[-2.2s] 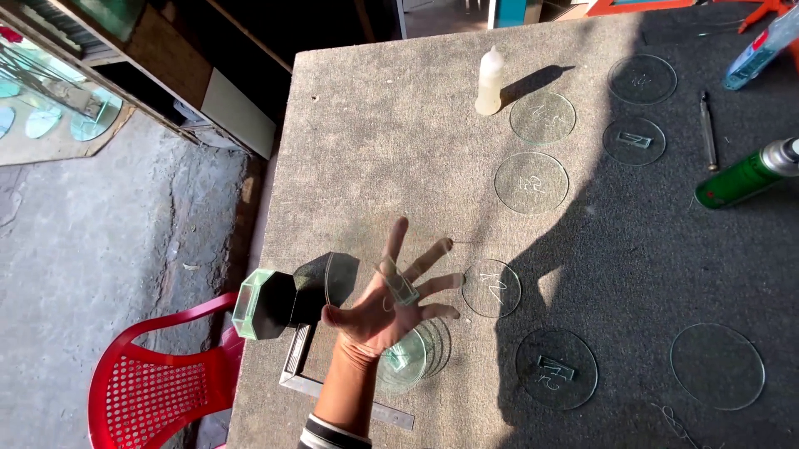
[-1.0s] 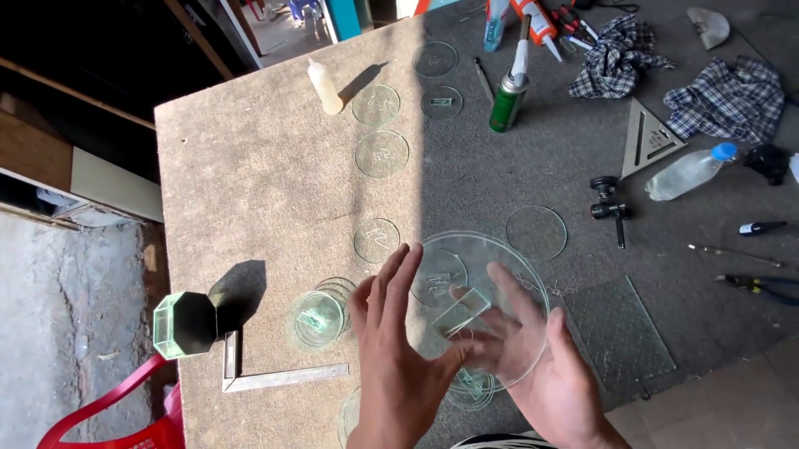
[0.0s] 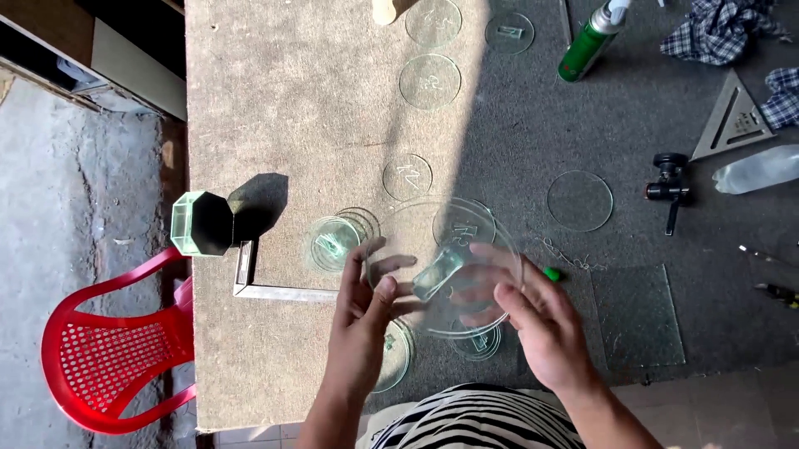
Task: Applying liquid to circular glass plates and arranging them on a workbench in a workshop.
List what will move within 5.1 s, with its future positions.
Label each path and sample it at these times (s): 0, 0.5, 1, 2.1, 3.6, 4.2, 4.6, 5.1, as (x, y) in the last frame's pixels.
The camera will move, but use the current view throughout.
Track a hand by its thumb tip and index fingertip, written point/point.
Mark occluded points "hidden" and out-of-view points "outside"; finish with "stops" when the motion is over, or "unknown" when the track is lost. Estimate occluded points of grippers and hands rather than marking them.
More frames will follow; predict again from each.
double-layer round glass plate marked G3: (442, 268) (389, 300) (406, 297) (470, 285) (316, 156) (308, 159) stops
double-layer round glass plate with spacer block: (383, 355) (383, 355) (383, 355) (383, 355) (383, 355) (373, 351) (355, 376) (294, 387)
left hand: (385, 277)/(385, 243) (343, 280)/(383, 222) (360, 276)/(410, 209) (391, 282)/(427, 242) (298, 165)/(299, 163) (366, 369)/(346, 358) (324, 361)/(336, 352) (280, 322)/(304, 299)
right hand: (497, 294)/(476, 252) (557, 430)/(551, 417) (420, 391)/(427, 324) (536, 293)/(499, 278) (477, 348)/(464, 328) (410, 353)/(412, 336) (388, 394)/(389, 392) outside

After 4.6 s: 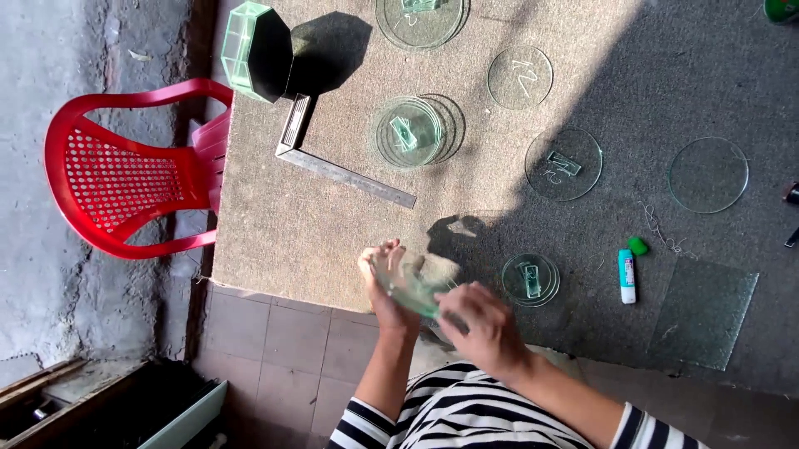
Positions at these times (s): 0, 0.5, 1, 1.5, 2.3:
double-layer round glass plate with spacer block: (412, 286) (444, 292) (475, 295) (500, 276) (562, 270)
left hand: (367, 258)/(382, 252) (382, 204)/(429, 185) (444, 181)/(508, 188) (477, 179)/(527, 188) (506, 247)/(513, 209)
right hand: (435, 313)/(443, 312) (460, 404)/(450, 397) (487, 371)/(492, 300) (496, 341)/(512, 276) (659, 283)/(682, 232)

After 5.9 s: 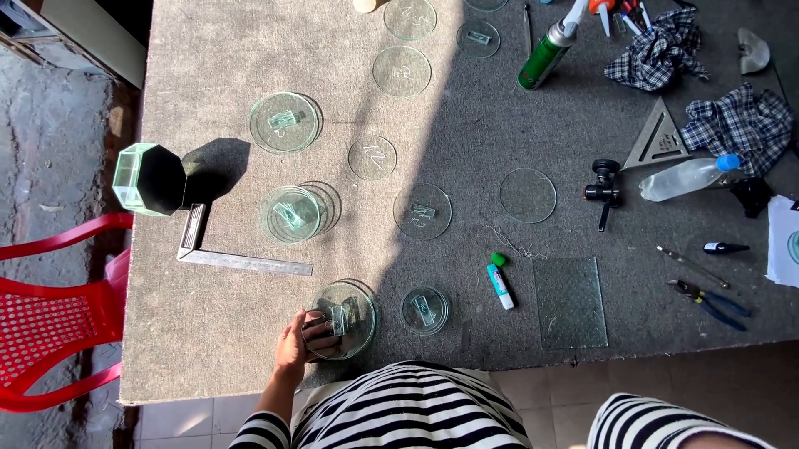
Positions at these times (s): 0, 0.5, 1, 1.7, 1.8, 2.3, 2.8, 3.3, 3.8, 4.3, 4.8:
double-layer round glass plate marked G3: (283, 122) (283, 122) (283, 122) (285, 123) (280, 113) (299, 73) (405, 189) (415, 242) (426, 252) (435, 243) (466, 227)
left hand: (304, 309)/(321, 314) (301, 311)/(321, 315) (310, 325)/(297, 349) (259, 149)/(262, 152) (257, 126)/(244, 127) (277, 110)/(265, 86) (354, 224)/(334, 217) (346, 239)/(384, 194) (392, 278)/(386, 215) (406, 270)/(356, 174) (453, 255)/(371, 161)

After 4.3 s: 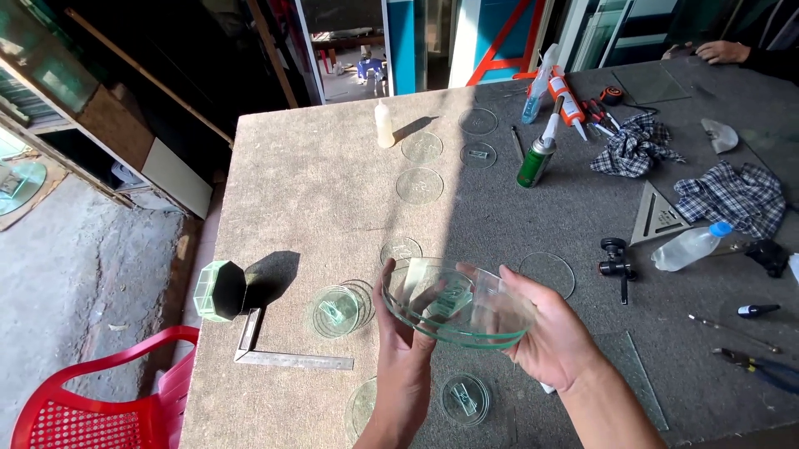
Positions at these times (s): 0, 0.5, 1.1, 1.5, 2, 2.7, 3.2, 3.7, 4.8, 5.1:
double-layer round glass plate marked G3: (453, 302) (476, 290) (491, 306) (483, 329) (484, 338) (438, 372) (473, 355) (431, 386) (393, 381) (396, 383)
double-layer round glass plate with spacer block: (375, 409) (375, 409) (375, 409) (382, 417) (389, 414) outside outside outside outside outside
left hand: (433, 318)/(391, 260) (467, 309)/(401, 248) (374, 348)/(369, 327) (363, 419)/(346, 405) (380, 408)/(373, 395) (278, 439)/(283, 440) outside outside (229, 432)/(281, 422) (247, 433)/(263, 439)
right hand: (499, 269)/(458, 270) (499, 276)/(446, 285) (538, 271)/(503, 248) (526, 300)/(500, 276) (526, 324)/(509, 301) (455, 369)/(429, 358) (446, 392)/(397, 368) (452, 361)/(437, 322) (411, 375)/(410, 358) (414, 380)/(418, 358)

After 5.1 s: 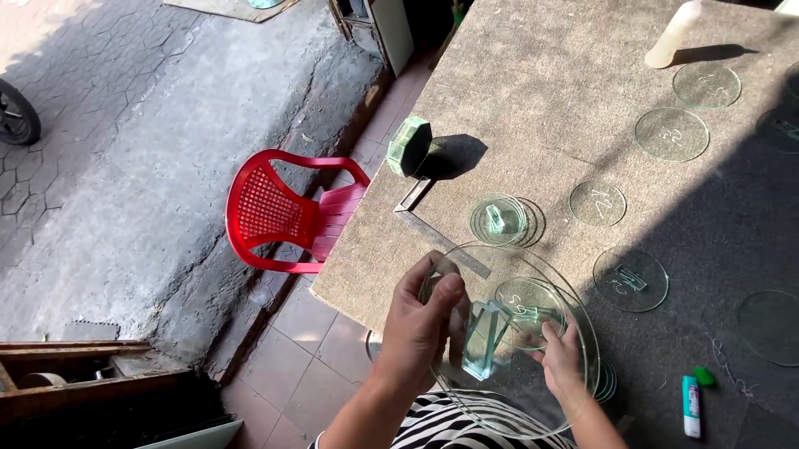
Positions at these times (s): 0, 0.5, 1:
double-layer round glass plate with spacer block: (497, 339) (510, 323) (496, 311)
left hand: (459, 279)/(456, 291) (469, 276)/(459, 287) (456, 272)/(449, 276)
right hand: (545, 324)/(559, 307) (533, 333)/(561, 313) (524, 334)/(561, 333)

